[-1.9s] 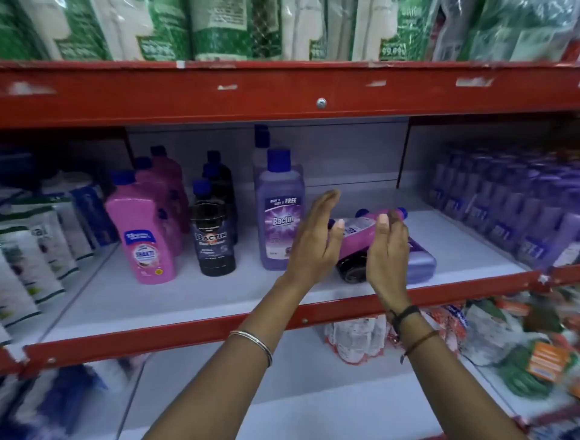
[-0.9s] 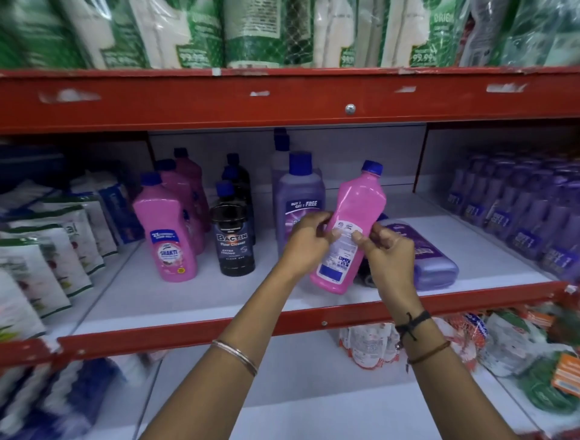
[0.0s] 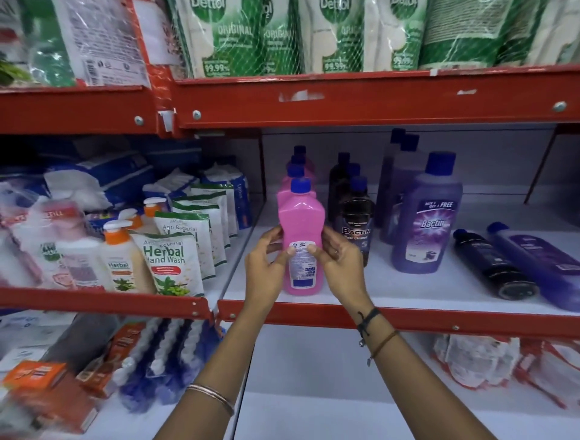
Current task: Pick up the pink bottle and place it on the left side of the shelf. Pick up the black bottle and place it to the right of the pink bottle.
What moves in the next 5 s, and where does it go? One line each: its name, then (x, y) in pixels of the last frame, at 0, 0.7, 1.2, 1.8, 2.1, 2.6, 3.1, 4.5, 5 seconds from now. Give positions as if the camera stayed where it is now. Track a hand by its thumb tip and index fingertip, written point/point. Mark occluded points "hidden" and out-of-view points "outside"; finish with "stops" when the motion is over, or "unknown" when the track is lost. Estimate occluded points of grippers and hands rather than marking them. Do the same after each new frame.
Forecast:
black bottle with blue cap: (493, 265) (493, 265) (493, 265) (493, 265) (492, 264) (495, 254) (452, 240) (359, 247) (359, 247)
left hand: (293, 246)/(285, 225) (286, 245)/(285, 227) (279, 245)/(272, 226) (429, 246)/(428, 227) (482, 262)/(477, 252) (490, 264)/(481, 249) (436, 270)/(432, 229) (345, 285)/(348, 234) (351, 286)/(336, 239)
right hand: (307, 247)/(312, 223) (303, 250)/(300, 246) (308, 248)/(305, 243) (468, 250)/(462, 241) (514, 264)/(511, 251) (505, 263)/(508, 264) (456, 257)/(466, 239) (370, 256)/(369, 242) (383, 257)/(381, 239)

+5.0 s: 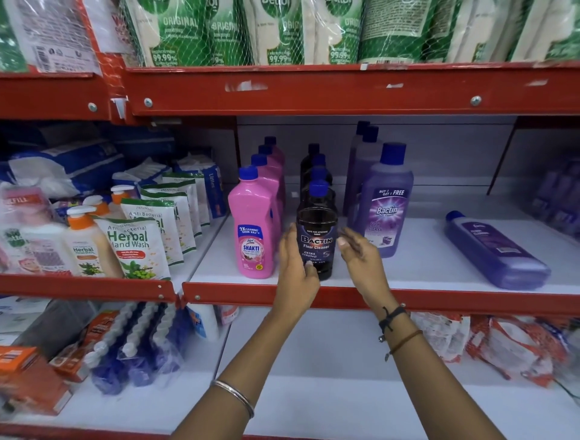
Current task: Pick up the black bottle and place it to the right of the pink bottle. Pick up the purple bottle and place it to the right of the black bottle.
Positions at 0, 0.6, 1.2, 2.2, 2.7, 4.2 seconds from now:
purple bottle with blue cap: (497, 251) (497, 251) (493, 252) (396, 223) (402, 224) (410, 226)
left hand: (307, 268)/(295, 225) (455, 248)/(459, 224) (493, 250)/(449, 232) (390, 242)/(371, 216) (387, 250)/(380, 230) (394, 248)/(378, 223)
right hand: (338, 241)/(338, 224) (497, 240)/(495, 230) (499, 246)/(508, 256) (400, 248)/(412, 224) (421, 235)/(402, 236) (467, 245)/(426, 236)

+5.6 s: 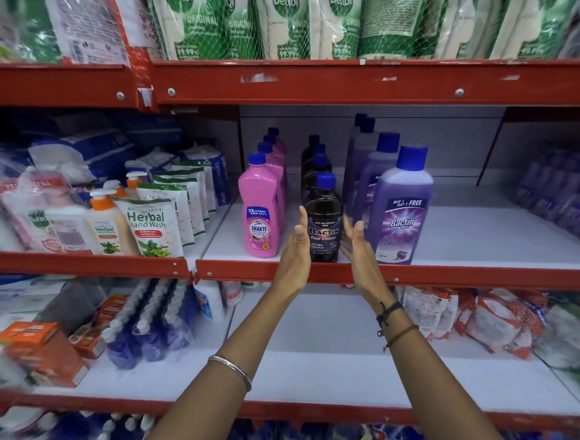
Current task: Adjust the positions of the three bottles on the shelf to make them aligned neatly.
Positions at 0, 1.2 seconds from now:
left hand: (306, 227)/(304, 203) (227, 216)/(234, 196)
right hand: (355, 221)/(342, 212) (278, 215)/(265, 205)

